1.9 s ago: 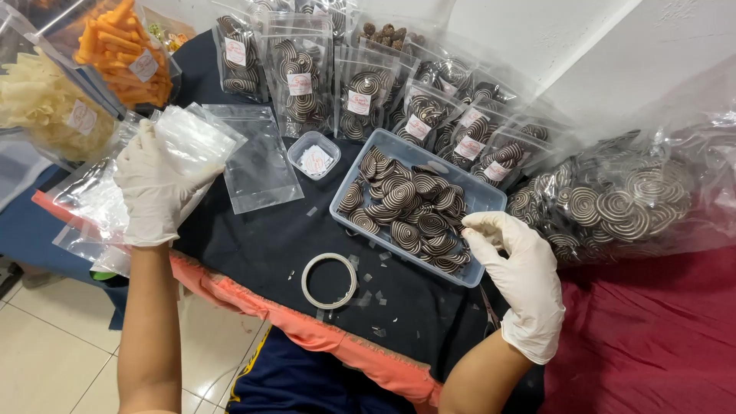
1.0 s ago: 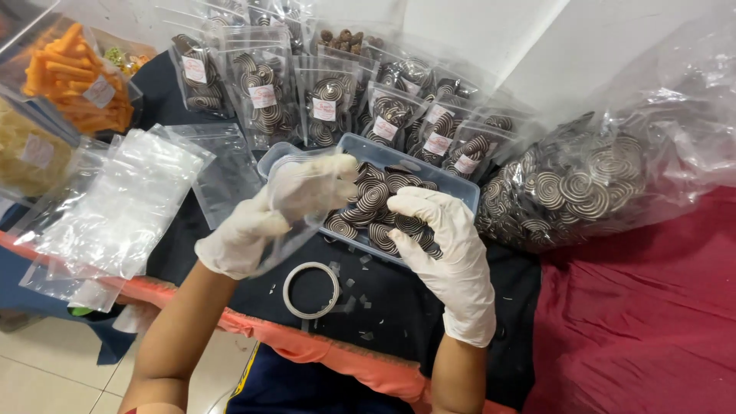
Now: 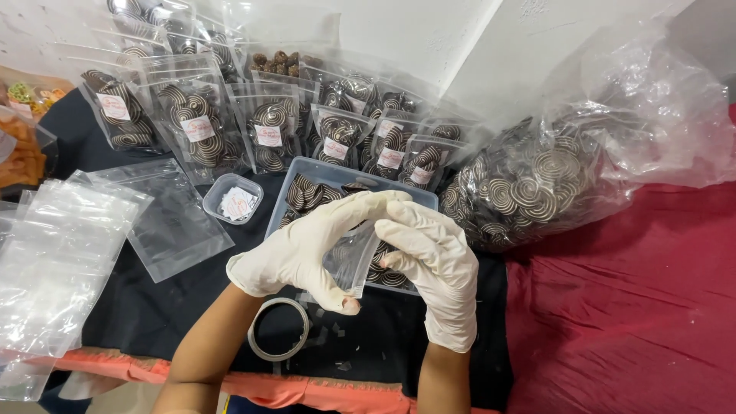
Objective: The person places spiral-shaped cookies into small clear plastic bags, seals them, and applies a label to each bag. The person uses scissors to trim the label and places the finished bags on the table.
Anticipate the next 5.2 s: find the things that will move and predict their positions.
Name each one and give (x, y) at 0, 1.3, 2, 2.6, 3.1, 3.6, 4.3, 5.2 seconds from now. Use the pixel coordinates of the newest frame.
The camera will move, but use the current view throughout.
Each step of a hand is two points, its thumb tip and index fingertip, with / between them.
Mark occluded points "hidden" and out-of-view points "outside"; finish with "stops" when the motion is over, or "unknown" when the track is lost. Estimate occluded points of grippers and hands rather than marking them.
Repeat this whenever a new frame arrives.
small clear zip bag: (347, 260) (332, 248) (343, 241) (325, 214) (312, 194) (326, 192) (341, 195) (332, 183)
dark spiral cookie: hidden hidden hidden hidden hidden (403, 197) (366, 202) hidden
left hand: (354, 317)/(401, 203) (331, 299)/(388, 200) (370, 279)/(393, 201) (350, 263)/(373, 198) (344, 214)/(349, 175) (358, 229)/(366, 163) (381, 238)/(384, 168) (368, 214)/(362, 147)
right hand: (374, 267)/(384, 233) (374, 255)/(388, 229) (365, 265)/(363, 253) (341, 276)/(328, 224) (378, 242)/(378, 230) (416, 201)/(419, 188) (381, 200)/(371, 197) (387, 193)/(394, 182)

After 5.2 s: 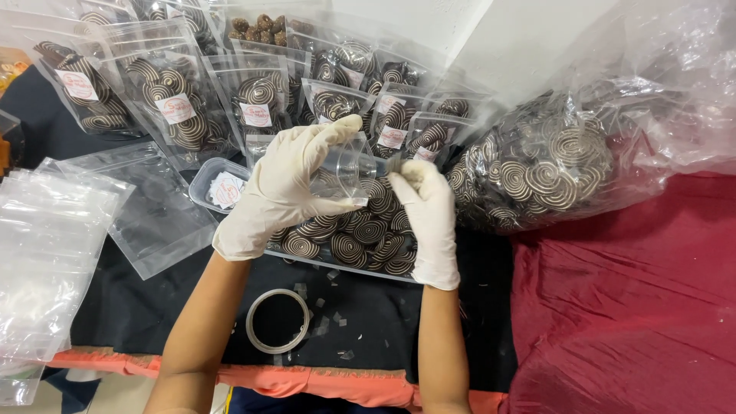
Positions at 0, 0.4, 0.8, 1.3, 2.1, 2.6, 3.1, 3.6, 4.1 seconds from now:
small clear zip bag: (328, 173) (329, 179) (335, 188) (347, 196) (330, 176) (332, 181) (335, 184) (318, 196) (318, 197)
dark spiral cookie: (389, 168) (398, 184) (360, 190) hidden hidden hidden hidden hidden hidden
dark spiral cookie: hidden hidden hidden hidden (405, 177) (400, 186) (349, 190) hidden hidden
left hand: (369, 206)/(361, 130) (375, 225)/(371, 139) (378, 234)/(384, 151) (379, 241)/(392, 160) (369, 218)/(371, 131) (365, 220)/(372, 142) (378, 231)/(384, 147) (401, 217)/(412, 198) (395, 207)/(417, 190)
right hand: (389, 178)/(397, 165) (390, 198)/(416, 148) (387, 206)/(378, 193) (388, 214)/(396, 193) (421, 178)/(423, 165) (418, 185)/(422, 163) (388, 235)/(390, 186) (369, 219)/(371, 191) (392, 204)/(390, 194)

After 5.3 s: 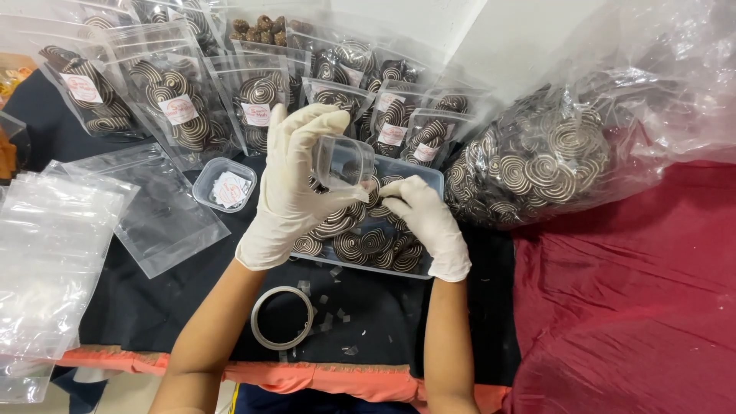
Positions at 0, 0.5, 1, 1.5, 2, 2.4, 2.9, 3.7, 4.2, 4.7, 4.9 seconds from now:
small clear zip bag: (337, 167) (343, 184) (365, 186) (345, 181) (349, 175) (361, 185) (358, 189) (363, 193) (365, 195) (372, 194) (373, 190)
dark spiral cookie: (375, 193) (410, 201) hidden hidden hidden hidden hidden hidden hidden hidden hidden
dark spiral cookie: hidden hidden hidden hidden (404, 202) (420, 207) (388, 204) hidden hidden hidden hidden
left hand: (377, 190)/(342, 117) (383, 216)/(389, 145) (404, 213)/(399, 146) (392, 212)/(362, 130) (388, 197)/(351, 131) (404, 209)/(395, 145) (403, 211)/(400, 154) (395, 222)/(401, 160) (399, 220)/(407, 160) (401, 213)/(399, 147) (394, 219)/(395, 143)
right hand: (384, 201)/(380, 190) (422, 194)/(427, 183) (413, 196)/(420, 186) (373, 247)/(386, 225) (415, 203)/(415, 188) (437, 206)/(458, 200) (393, 207)/(388, 180) (384, 221)/(378, 177) (384, 211)/(391, 176) (428, 217)/(430, 191) (402, 248)/(386, 230)

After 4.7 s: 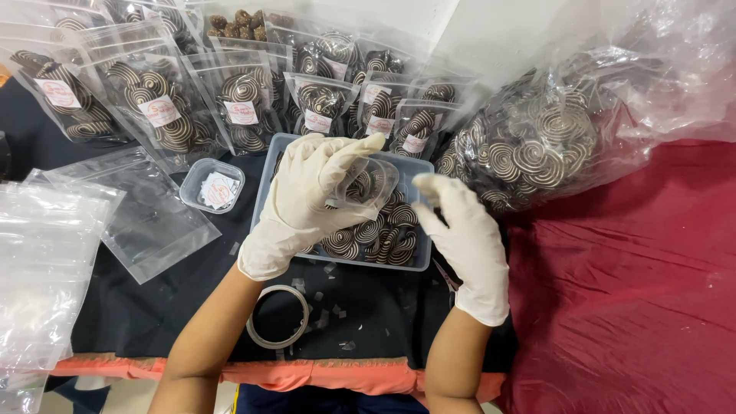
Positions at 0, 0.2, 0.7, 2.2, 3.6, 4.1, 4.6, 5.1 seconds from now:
small clear zip bag: (357, 186) (358, 183) (351, 177) (345, 181) (357, 209) (366, 229) (370, 222) (338, 243)
dark spiral cookie: hidden hidden (376, 238) (387, 242) (360, 212) (396, 221) (389, 222) (369, 231)
left hand: (388, 205)/(381, 137) (381, 211)/(377, 133) (382, 203)/(369, 120) (378, 199)/(364, 128) (386, 255)/(389, 144) (375, 239)/(388, 210) (380, 232)/(391, 215) (328, 220)/(406, 230)
right hand: (416, 208)/(417, 181) (394, 241)/(377, 223) (379, 243)/(373, 233) (399, 245)/(386, 236) (381, 205)/(372, 197) (418, 201)/(414, 210) (395, 207)/(399, 205) (398, 221)/(398, 205)

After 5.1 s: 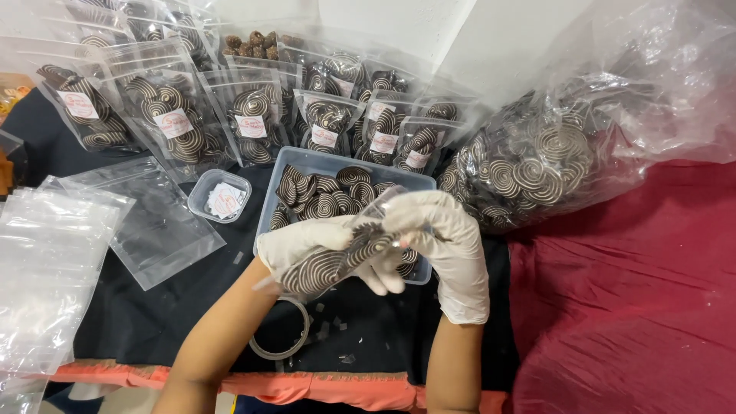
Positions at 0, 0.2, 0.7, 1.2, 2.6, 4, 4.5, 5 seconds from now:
small clear zip bag: (339, 253) (321, 222) (344, 197) (356, 199) (354, 219) (369, 242) (354, 249) (362, 239)
dark spiral cookie: (370, 243) (347, 208) hidden hidden hidden hidden hidden hidden
dark spiral cookie: hidden hidden (399, 200) (415, 190) (374, 213) hidden hidden hidden
left hand: (331, 230)/(406, 242) (332, 216)/(383, 205) (369, 238)/(364, 136) (374, 238)/(381, 138) (387, 236)/(394, 176) (399, 260)/(404, 222) (378, 241)/(391, 221) (381, 236)/(381, 211)
right hand: (398, 232)/(398, 217) (420, 185)/(422, 167) (401, 202)/(397, 194) (434, 195)/(443, 174) (391, 225)/(396, 206) (397, 256)/(394, 243) (389, 248)/(404, 207) (402, 233)/(423, 199)

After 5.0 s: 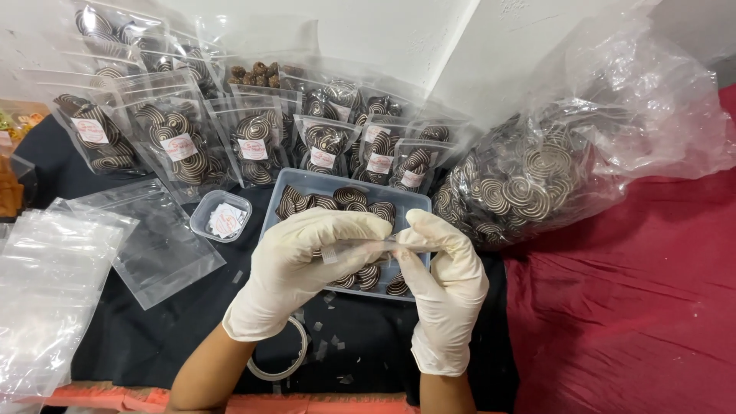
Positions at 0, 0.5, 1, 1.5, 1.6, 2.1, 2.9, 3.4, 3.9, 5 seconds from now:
small clear zip bag: (359, 255) (360, 250) (390, 252) (388, 258) (390, 255) (386, 262) (391, 249) (405, 251) (398, 250) (398, 266)
left hand: (377, 252)/(376, 228) (378, 228)/(376, 219) (390, 235)/(394, 222) (382, 236)/(392, 217) (383, 241)/(393, 221) (397, 240)/(402, 225) (384, 225)/(392, 211) (403, 235)/(407, 222) (377, 231)/(402, 208) (383, 241)/(394, 235)
right hand: (397, 249)/(417, 217) (391, 239)/(384, 232) (426, 231)/(419, 230) (414, 233)/(409, 226) (413, 234)/(410, 230) (397, 233)/(404, 236) (416, 232)/(414, 224) (418, 230)/(416, 228) (434, 231)/(412, 226) (430, 243)/(412, 242)

